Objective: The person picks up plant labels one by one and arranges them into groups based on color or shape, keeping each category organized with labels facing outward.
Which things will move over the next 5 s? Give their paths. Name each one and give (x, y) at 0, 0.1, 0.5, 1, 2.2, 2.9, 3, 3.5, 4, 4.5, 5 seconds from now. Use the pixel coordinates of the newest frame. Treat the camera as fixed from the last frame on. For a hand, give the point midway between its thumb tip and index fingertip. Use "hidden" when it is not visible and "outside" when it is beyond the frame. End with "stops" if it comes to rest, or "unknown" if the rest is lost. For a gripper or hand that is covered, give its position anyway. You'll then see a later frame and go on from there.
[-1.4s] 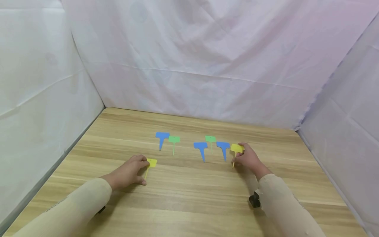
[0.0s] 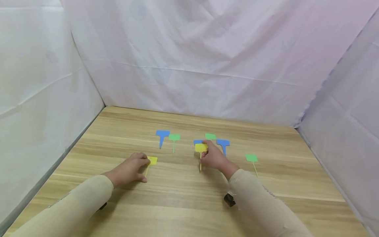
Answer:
yellow plant label: (201, 149) (199, 150) (189, 152) (178, 152) (167, 157) (163, 159) stops
right hand: (201, 152) (198, 152) (189, 155) (178, 155) (166, 161) (162, 163) stops

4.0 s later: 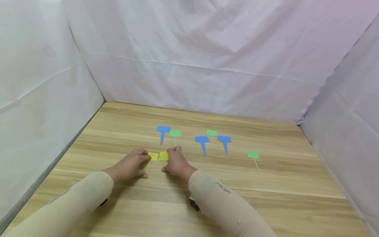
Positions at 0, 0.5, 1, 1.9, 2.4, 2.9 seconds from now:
right hand: (164, 160) (163, 161) (163, 162) (161, 162) (161, 162) (170, 153)

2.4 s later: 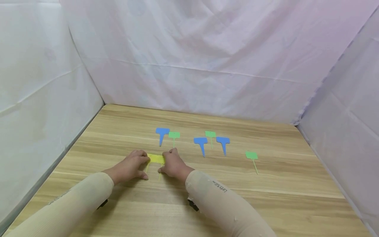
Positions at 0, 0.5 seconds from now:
right hand: (160, 163) (169, 155)

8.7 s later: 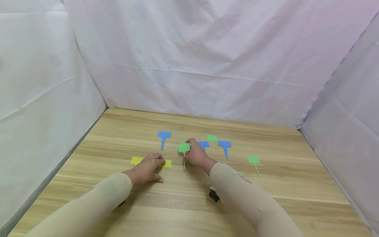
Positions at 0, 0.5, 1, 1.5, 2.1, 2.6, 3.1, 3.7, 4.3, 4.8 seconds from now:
green plant label: (184, 149) (182, 154) (182, 157) (179, 160) (177, 162) stops
right hand: (184, 151) (182, 156) (181, 161) (179, 164) (176, 167) stops

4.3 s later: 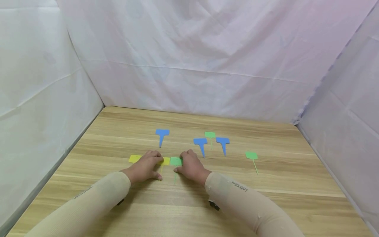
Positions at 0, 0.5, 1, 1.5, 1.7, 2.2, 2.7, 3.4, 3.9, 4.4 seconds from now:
left hand: (162, 170) (163, 171) (165, 170) (170, 169) (174, 170) (176, 173) stops
right hand: (177, 165) (176, 165) (176, 165) (176, 164) (177, 162) (185, 152) (203, 145) (219, 138) (217, 137) (215, 138)

